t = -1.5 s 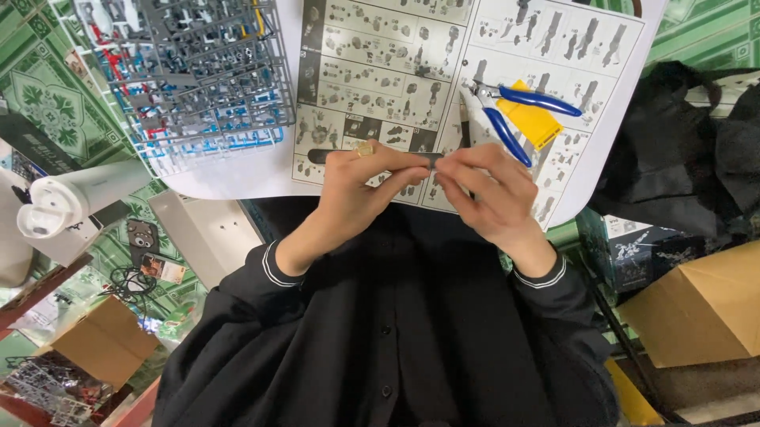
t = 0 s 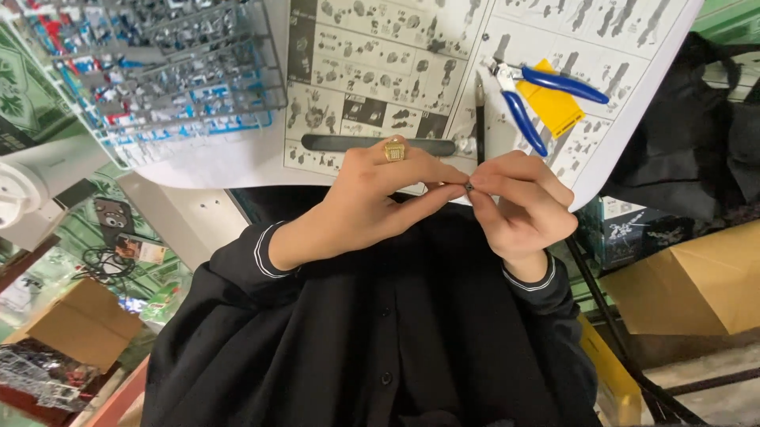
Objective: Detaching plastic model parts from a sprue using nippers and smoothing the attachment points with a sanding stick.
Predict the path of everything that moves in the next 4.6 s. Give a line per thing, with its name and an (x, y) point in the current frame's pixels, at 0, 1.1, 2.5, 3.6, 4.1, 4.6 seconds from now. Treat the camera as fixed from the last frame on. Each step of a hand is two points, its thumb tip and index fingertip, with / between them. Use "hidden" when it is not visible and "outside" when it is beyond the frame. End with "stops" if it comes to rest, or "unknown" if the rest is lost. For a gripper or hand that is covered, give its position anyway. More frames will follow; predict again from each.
tiny dark gray plastic model part: (468, 186) hidden (465, 205) (453, 217) (456, 236) (455, 243)
small dark gray plastic connector piece: (436, 46) (436, 46) (454, 212) hidden (449, 238) (447, 247)
left hand: (451, 184)/(462, 181) (442, 124)/(445, 108) (446, 209)/(454, 205) (436, 218)/(444, 219) (435, 257)/(443, 242) (429, 259)/(443, 247)
right hand: (465, 180)/(476, 182) (469, 181)/(479, 170) (463, 197)/(475, 196) (458, 194)/(459, 208) (462, 227)/(468, 228) (456, 236)/(465, 228)

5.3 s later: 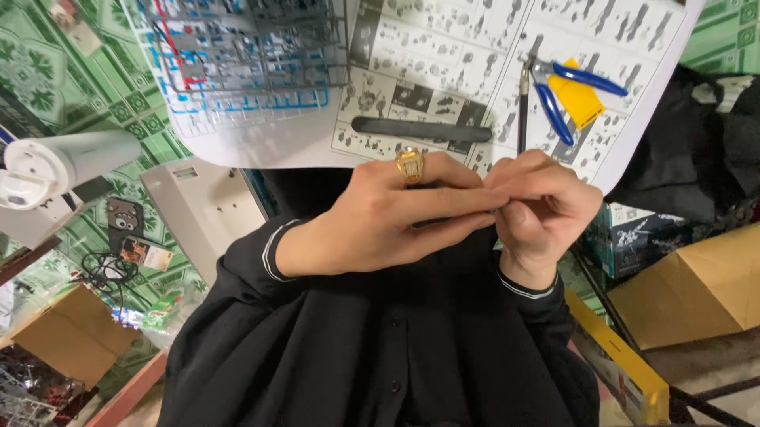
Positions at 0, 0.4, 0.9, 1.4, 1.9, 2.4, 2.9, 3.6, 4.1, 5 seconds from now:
tiny dark gray plastic model part: (495, 211) (489, 205) (487, 200) (488, 200) (489, 207) (486, 209) (522, 254) (490, 265) (491, 244) hidden
left hand: (478, 218)/(503, 197) (474, 212)/(494, 193) (470, 207)/(494, 189) (472, 209)/(493, 189) (474, 218)/(492, 200) (470, 223)/(492, 204) (493, 270)/(533, 275) (435, 266)/(469, 269) (454, 246)/(465, 263) (441, 229)/(465, 231)
right hand: (507, 206)/(508, 188) (502, 201)/(503, 187) (490, 204)/(502, 188) (491, 203)/(499, 194) (493, 213)/(501, 200) (490, 217)/(497, 198) (528, 254)/(538, 232) (498, 256)/(523, 223) (507, 243)/(525, 213) (510, 225)/(524, 198)

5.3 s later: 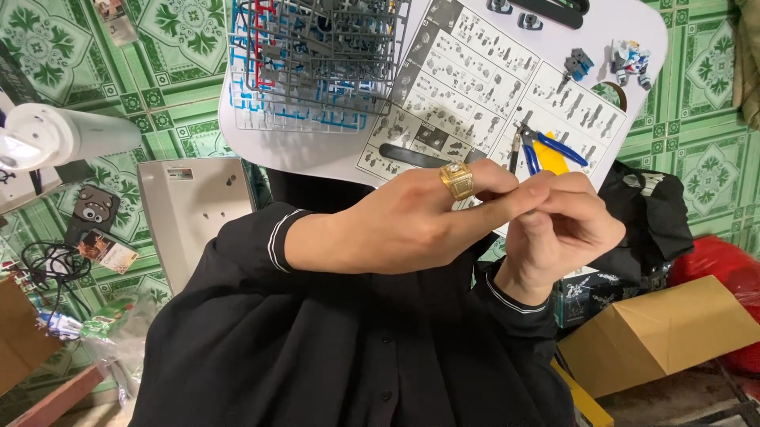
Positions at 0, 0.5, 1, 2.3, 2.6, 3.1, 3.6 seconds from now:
tiny dark gray plastic model part: hidden (505, 196) (510, 187) (510, 171) (524, 164) (519, 163) (511, 158)
left hand: (498, 211)/(547, 188) (484, 194)/(517, 187) (479, 189)/(493, 193) (500, 166)/(521, 163) (514, 163)/(531, 158) (514, 163)/(526, 158) (501, 161)/(512, 154)
right hand: (530, 215)/(538, 204) (495, 197)/(511, 190) (499, 190)/(517, 180) (507, 170)/(513, 165) (525, 156)/(529, 155) (521, 160)/(521, 160) (516, 153)/(514, 153)

